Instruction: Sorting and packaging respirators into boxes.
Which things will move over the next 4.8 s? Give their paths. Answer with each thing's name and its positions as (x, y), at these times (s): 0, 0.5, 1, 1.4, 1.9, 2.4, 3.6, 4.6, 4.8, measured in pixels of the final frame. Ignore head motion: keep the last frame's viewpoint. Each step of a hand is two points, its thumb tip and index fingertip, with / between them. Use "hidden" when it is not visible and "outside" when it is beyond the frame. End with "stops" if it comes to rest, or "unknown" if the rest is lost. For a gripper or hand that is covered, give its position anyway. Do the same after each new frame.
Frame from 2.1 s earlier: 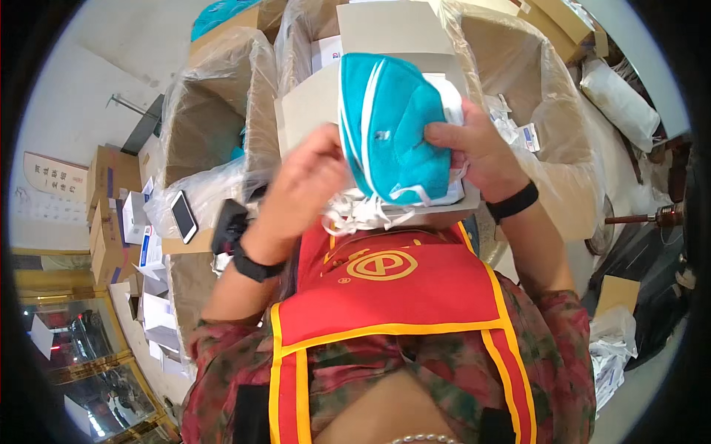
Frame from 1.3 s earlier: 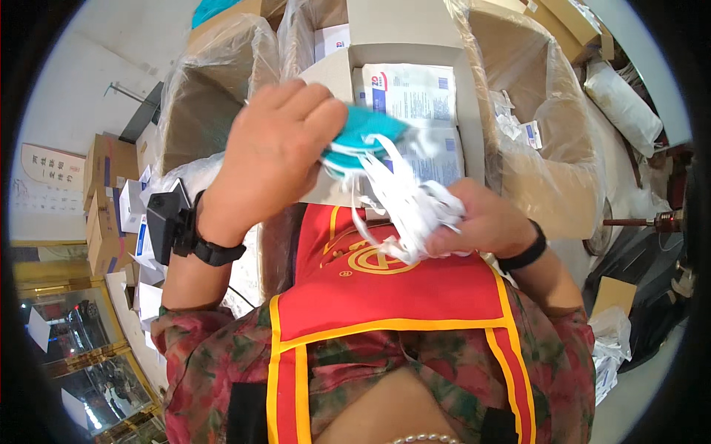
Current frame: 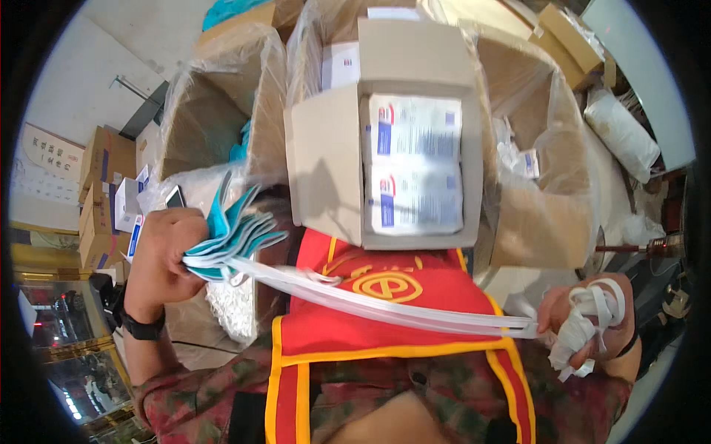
stack of teal respirators with white edges: (231, 235) (397, 135) (386, 212) (396, 302) (233, 153) hidden hidden hidden hidden
bundle of white elastic straps: (583, 324) (445, 214) (452, 256) (464, 380) (522, 235) (534, 223) hidden hidden hidden
white printed respirator packets: (416, 200) (416, 200) (416, 200) (416, 200) (416, 200) (416, 200) (416, 200) (405, 213) (407, 209)
left hand: (217, 268)/(205, 248) (361, 169)/(375, 163) (376, 230)/(374, 208) (359, 337)/(366, 322) (227, 141)/(224, 134) (276, 155)/(275, 153) (212, 274)/(191, 259) (372, 193)/(366, 174) (378, 192)/(374, 186)
right hand: (567, 354)/(554, 334) (455, 186)/(423, 167) (439, 287)/(434, 258) (464, 419)/(440, 410) (524, 234)/(506, 204) (545, 197)/(531, 195) (428, 183)/(419, 166) (429, 193)/(421, 183) (430, 194)/(426, 180)

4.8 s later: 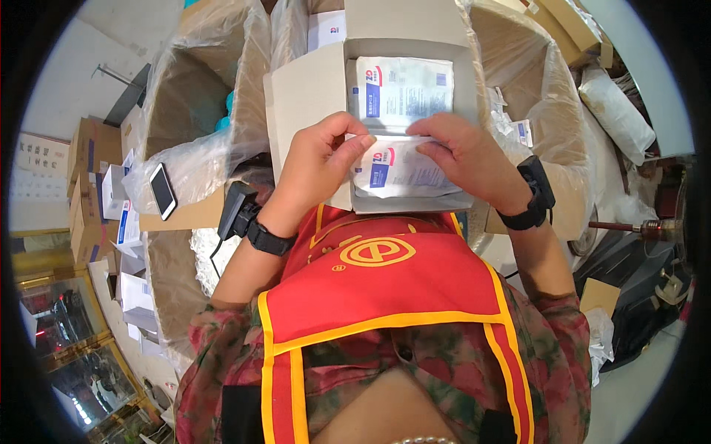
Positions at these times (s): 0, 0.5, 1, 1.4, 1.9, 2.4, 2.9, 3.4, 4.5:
white printed respirator packets: (400, 166) (396, 176) (393, 168) (409, 196) (391, 177) (395, 201) (413, 204) (395, 215) (366, 198)
left hand: (369, 148)/(364, 142) (376, 121)/(371, 127) (322, 87)/(319, 94) (385, 150)/(387, 136) (382, 124)/(381, 140) (310, 95)/(301, 107) (366, 207)/(391, 165) (367, 213)/(389, 174) (360, 206)/(369, 152)
right hand: (424, 150)/(420, 135) (392, 145)/(399, 136) (424, 218)/(425, 213) (412, 163)/(418, 147) (411, 151)/(411, 143) (438, 257)/(436, 251) (434, 157)/(424, 144) (409, 168)/(405, 158) (422, 161)/(420, 114)

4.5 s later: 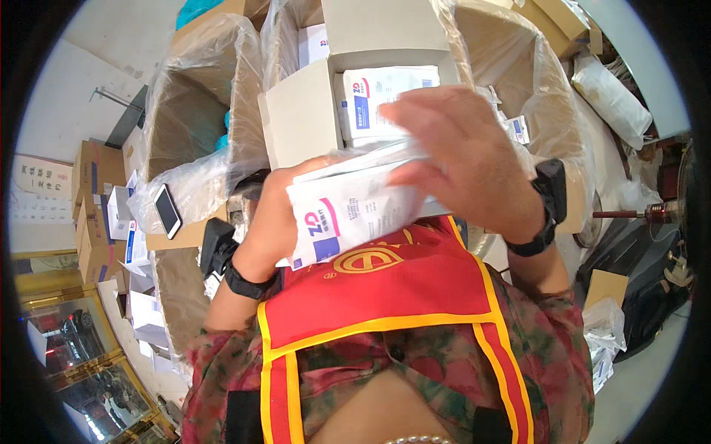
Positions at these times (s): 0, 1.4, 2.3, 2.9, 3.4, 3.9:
white printed respirator packets: (355, 209) (554, 105) hidden hidden hidden hidden
stack of teal respirators: hidden (320, 103) (356, 107) (276, 149) (345, 145) (188, 231)
left hand: (350, 217)/(356, 164) (280, 134)/(264, 131) (287, 99)/(269, 86) (253, 164)/(244, 158) (307, 129)/(298, 117) (115, 148)/(136, 183)
right hand: (405, 170)/(397, 124) (571, 140)/(569, 137) (408, 124)/(405, 101) (452, 73)/(462, 76) (372, 153)/(375, 134) (352, 167)/(364, 153)

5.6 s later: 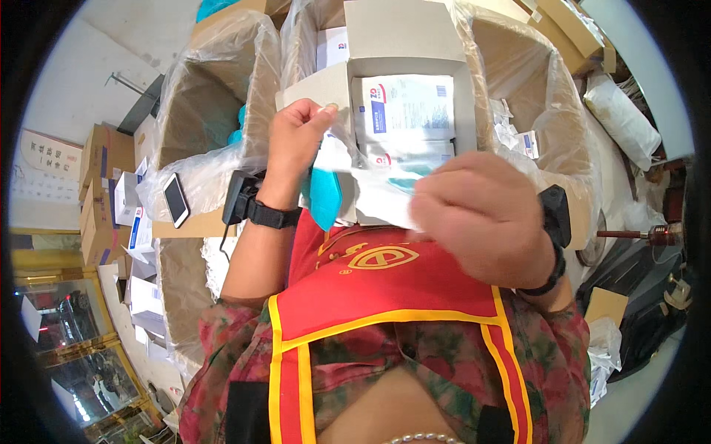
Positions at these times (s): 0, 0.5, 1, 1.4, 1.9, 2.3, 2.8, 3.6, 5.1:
stack of teal respirators: (324, 194) (328, 242) (316, 231) (319, 227) (226, 215) (274, 200) (325, 216) (319, 191) (290, 201)
white printed respirator packet: (389, 191) (413, 201) (448, 178) (455, 174) (550, 142) hidden hidden hidden hidden
white printed respirator packet: hidden hidden hidden hidden (411, 174) (411, 174) (399, 181) (405, 172) (573, 123)
left hand: (332, 107)/(327, 122) (366, 197)/(399, 171) (362, 170)/(365, 168) (349, 139)/(351, 129) (186, 127)/(192, 111) (205, 113)/(224, 158) (359, 154)/(358, 144) (339, 120)/(334, 126) (293, 105)/(291, 89)
right hand: (434, 222)/(425, 213) (411, 159)/(413, 154) (447, 158)/(455, 152) (457, 157)/(461, 149) (578, 104)/(578, 101) (407, 162)/(408, 148) (409, 165)/(408, 151) (452, 189)/(455, 188) (588, 86)/(588, 90)

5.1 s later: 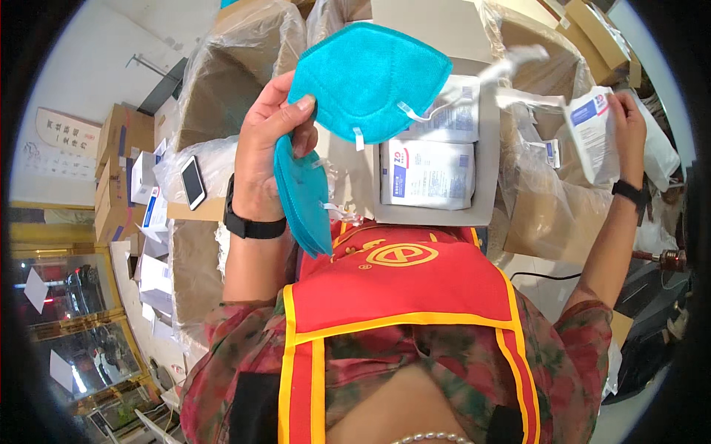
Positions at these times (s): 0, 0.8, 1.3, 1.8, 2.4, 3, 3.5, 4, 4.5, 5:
stack of teal respirators: (304, 194) (291, 197) (329, 193) (374, 206) (344, 186) (357, 218) (273, 200) (295, 182) (353, 204) (358, 181)
white printed respirator packet: (450, 111) (426, 106) (376, 105) (399, 144) (435, 183) (459, 167) (593, 135) hidden hidden hidden
white printed respirator packet: (428, 174) (428, 174) (428, 174) (428, 174) (428, 174) (428, 174) (428, 174) (428, 174) (419, 174) (441, 142)
left hand: (311, 99)/(311, 82) (242, 114)/(262, 137) (339, 109)/(328, 121) (394, 125)/(391, 136) (375, 122)/(367, 119) (397, 152)/(402, 145) (255, 118)/(252, 103) (232, 95)/(251, 136) (388, 144)/(383, 141) (369, 92)/(367, 110)
right hand: (611, 96)/(611, 100) (419, 100)/(419, 80) (420, 115)/(416, 97) (420, 148)/(420, 139) (465, 146)/(468, 148) (456, 149)/(450, 139) (609, 100)/(610, 100) (420, 157)/(420, 145) (425, 151)/(431, 139) (413, 198)/(411, 195)

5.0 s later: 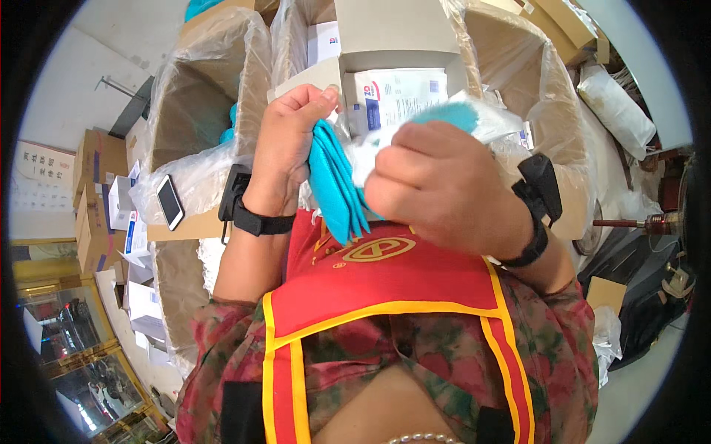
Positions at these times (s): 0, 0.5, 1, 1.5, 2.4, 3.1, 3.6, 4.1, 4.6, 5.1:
stack of teal respirators: (336, 183) (332, 202) (343, 215) (318, 199) (338, 134) (374, 175) (369, 115) (344, 50) (158, 64) (243, 64)
white printed respirator packet: (417, 135) (419, 150) (413, 160) (571, 109) hidden hidden hidden hidden hidden hidden
left hand: (339, 93)/(338, 111) (358, 134)/(365, 118) (371, 153)/(371, 143) (343, 130)/(341, 126) (249, 41)/(295, 44) (367, 149)/(329, 111) (345, 178)/(336, 106) (356, 82)/(376, 70) (144, 104)/(208, 44) (223, 97)/(228, 50)
right hand: (395, 194)/(392, 192) (440, 123)/(444, 114) (440, 132)/(431, 122) (590, 83)/(591, 88) (390, 129)/(383, 109) (418, 188)/(405, 103) (418, 130)/(389, 43) (436, 92)/outside (416, 158)/(406, 165) (394, 163)/(385, 131)

